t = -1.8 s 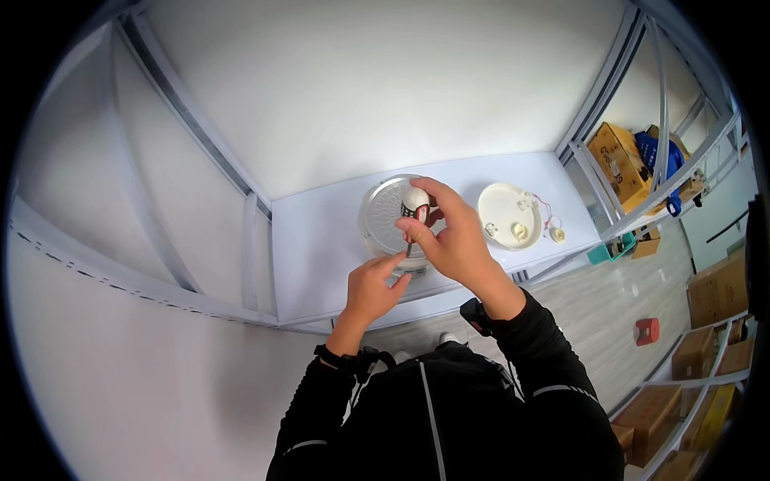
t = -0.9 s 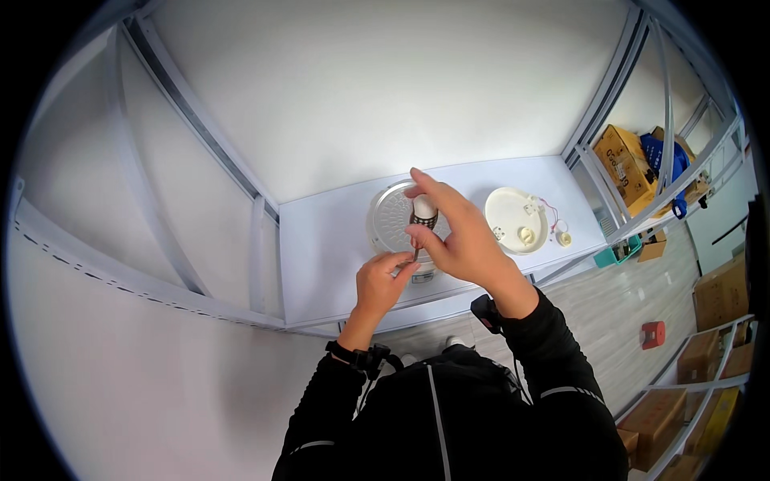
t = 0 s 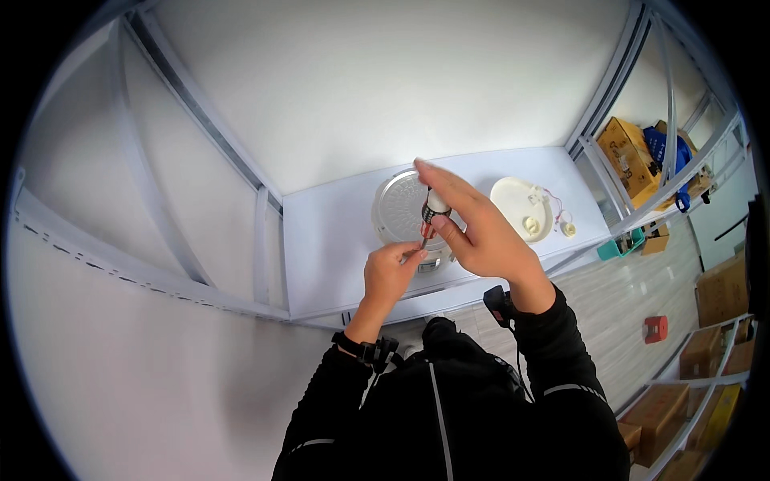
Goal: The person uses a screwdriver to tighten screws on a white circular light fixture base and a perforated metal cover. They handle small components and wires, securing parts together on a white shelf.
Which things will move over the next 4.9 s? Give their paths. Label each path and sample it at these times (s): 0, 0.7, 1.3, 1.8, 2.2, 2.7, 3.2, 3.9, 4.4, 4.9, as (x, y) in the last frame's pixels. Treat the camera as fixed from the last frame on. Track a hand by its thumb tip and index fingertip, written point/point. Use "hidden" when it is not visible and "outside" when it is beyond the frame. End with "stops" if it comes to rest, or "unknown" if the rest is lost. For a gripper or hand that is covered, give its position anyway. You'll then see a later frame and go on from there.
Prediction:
stars-and-stripes handled screwdriver: (432, 216) (434, 221) (430, 219) (430, 219) (435, 218) (432, 214) (433, 208) (449, 249) (463, 237) (488, 218)
left hand: (424, 253)/(418, 245) (423, 260)/(417, 248) (423, 258)/(416, 249) (428, 255)/(417, 246) (432, 251)/(419, 247) (432, 252)/(419, 249) (427, 258)/(418, 244) (402, 251)/(396, 236) (425, 264)/(417, 250) (410, 257)/(399, 242)
right hand: (420, 225)/(419, 169) (419, 225)/(415, 175) (418, 227)/(415, 180) (426, 225)/(421, 182) (423, 232)/(426, 181) (423, 226)/(424, 169) (428, 225)/(431, 164) (447, 256)/(440, 234) (459, 242)/(455, 227) (476, 215)/(482, 203)

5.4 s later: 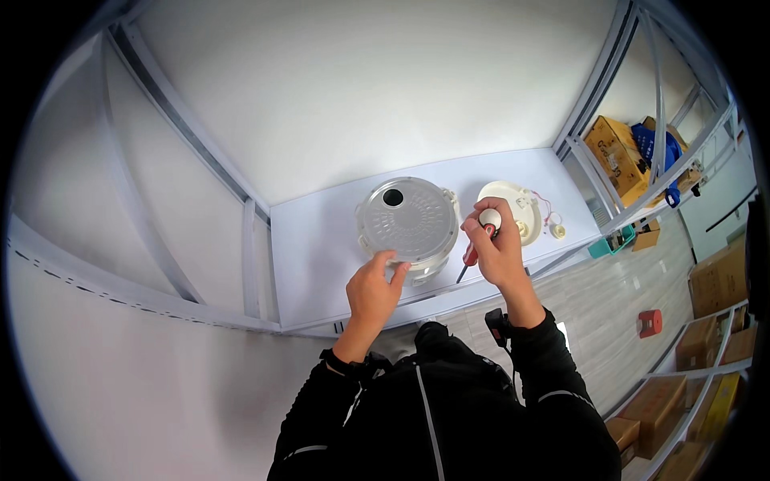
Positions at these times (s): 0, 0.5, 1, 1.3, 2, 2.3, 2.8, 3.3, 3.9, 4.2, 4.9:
stars-and-stripes handled screwdriver: (484, 234) (450, 282) (468, 284) (513, 284) (571, 282) (570, 294) (564, 305) (616, 282) (612, 279) (607, 271) (526, 268)
small metal screw: hidden hidden hidden hidden (546, 282) (544, 292) (541, 293) (535, 297) (539, 296) (535, 292) hidden
left hand: (406, 264)/(392, 254) (396, 256)/(407, 236) (489, 289)/(465, 235) (538, 304)/(507, 240) (538, 289)/(541, 278) (535, 299)/(539, 288) (531, 298)/(534, 293) (528, 301)/(529, 295) (535, 300)/(535, 295) (532, 296)/(532, 291) (469, 291)/(470, 279)
right hand: (468, 223)/(474, 209) (437, 282)/(438, 272) (459, 285)/(465, 275) (505, 287)/(506, 269) (549, 287)/(558, 279) (550, 296)/(557, 289) (547, 312)/(551, 302) (633, 269)/(621, 259) (630, 267)/(618, 257) (620, 259)/(619, 243) (544, 277)/(551, 243)

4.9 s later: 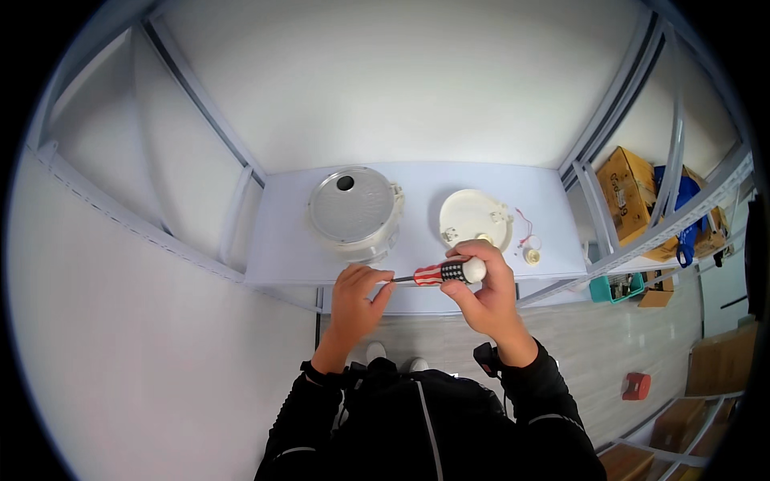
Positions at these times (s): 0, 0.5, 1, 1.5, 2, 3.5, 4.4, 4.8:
stars-and-stripes handled screwdriver: (440, 274) (365, 217) (357, 212) (361, 213) (337, 214) (356, 221) (354, 229) (358, 219)
left hand: (389, 285)/(390, 273) (352, 248)/(342, 219) (353, 246)/(348, 222) (355, 248)/(350, 225) (357, 251)/(351, 233) (355, 250)/(349, 240) stops
right hand: (440, 285)/(457, 251) (342, 224)/(349, 188) (329, 214)/(336, 179) (326, 214)/(339, 177) (333, 212)/(333, 170) (324, 223)/(324, 183) (319, 232)/(314, 188) (330, 223)/(324, 181)

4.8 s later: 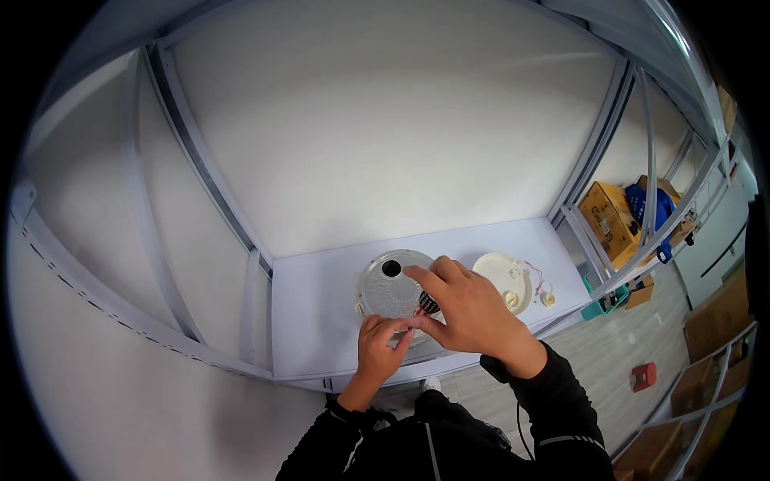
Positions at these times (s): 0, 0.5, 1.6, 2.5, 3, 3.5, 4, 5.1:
stars-and-stripes handled screwdriver: (427, 304) (422, 307) (412, 308) (418, 292) (441, 279) (495, 295) (498, 307) (512, 309)
right hand: (416, 316)/(411, 274) (413, 317)/(405, 276) (400, 321)/(393, 272) (403, 306)/(413, 262) (424, 284)/(447, 242) (483, 293)/(507, 260) (484, 307)/(506, 274) (500, 304)/(531, 268)

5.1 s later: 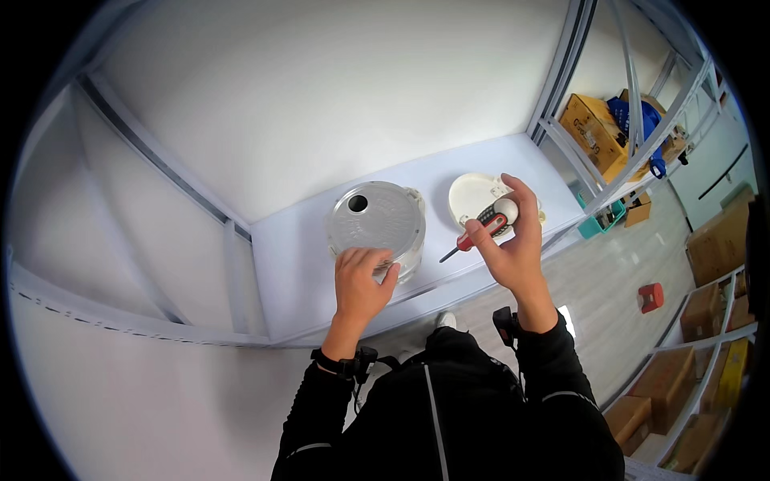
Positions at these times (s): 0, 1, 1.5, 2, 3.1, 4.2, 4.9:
stars-and-stripes handled screwdriver: (486, 226) (628, 201) (617, 193) (610, 186) (606, 183) stops
left hand: (393, 265)/(388, 256) (523, 232)/(514, 222) (506, 228)/(499, 221) (509, 221)/(505, 219) (511, 211)/(510, 216) (511, 219)/(506, 220) (505, 215)/(500, 221)
right hand: (470, 222)/(500, 178) (618, 201)/(627, 183) (608, 198)/(613, 177) (602, 192)/(607, 171) (599, 189)/(603, 168) (602, 191)/(606, 169) (597, 192)/(599, 173)

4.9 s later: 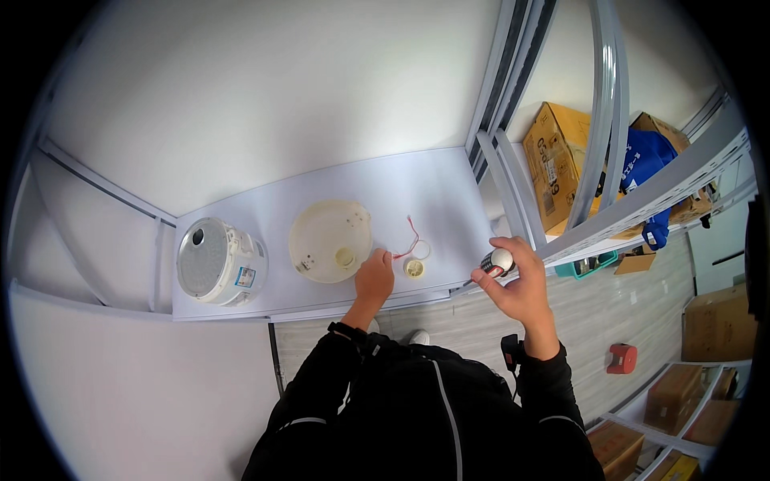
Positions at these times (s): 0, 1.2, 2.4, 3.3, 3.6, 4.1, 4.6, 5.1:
stars-and-stripes handled screwdriver: (493, 266) (390, 303) (257, 281) (255, 236) (245, 243) (240, 266) (244, 299) (249, 297)
small metal screw: hidden (362, 291) hidden hidden hidden hidden (234, 291) (238, 288)
left hand: (389, 253)/(386, 257) (359, 293)/(362, 290) (201, 266)/(197, 259) (220, 299)/(207, 282) (226, 297)/(214, 283) (246, 292)/(231, 287) (235, 297)/(232, 287) (236, 296)/(237, 285)
right hand: (478, 271)/(491, 242) (360, 305)/(361, 293) (244, 288)/(245, 281) (243, 246)/(246, 237) (231, 250)/(233, 242) (231, 272)/(228, 263) (244, 294)/(232, 291) (245, 292)/(235, 286)

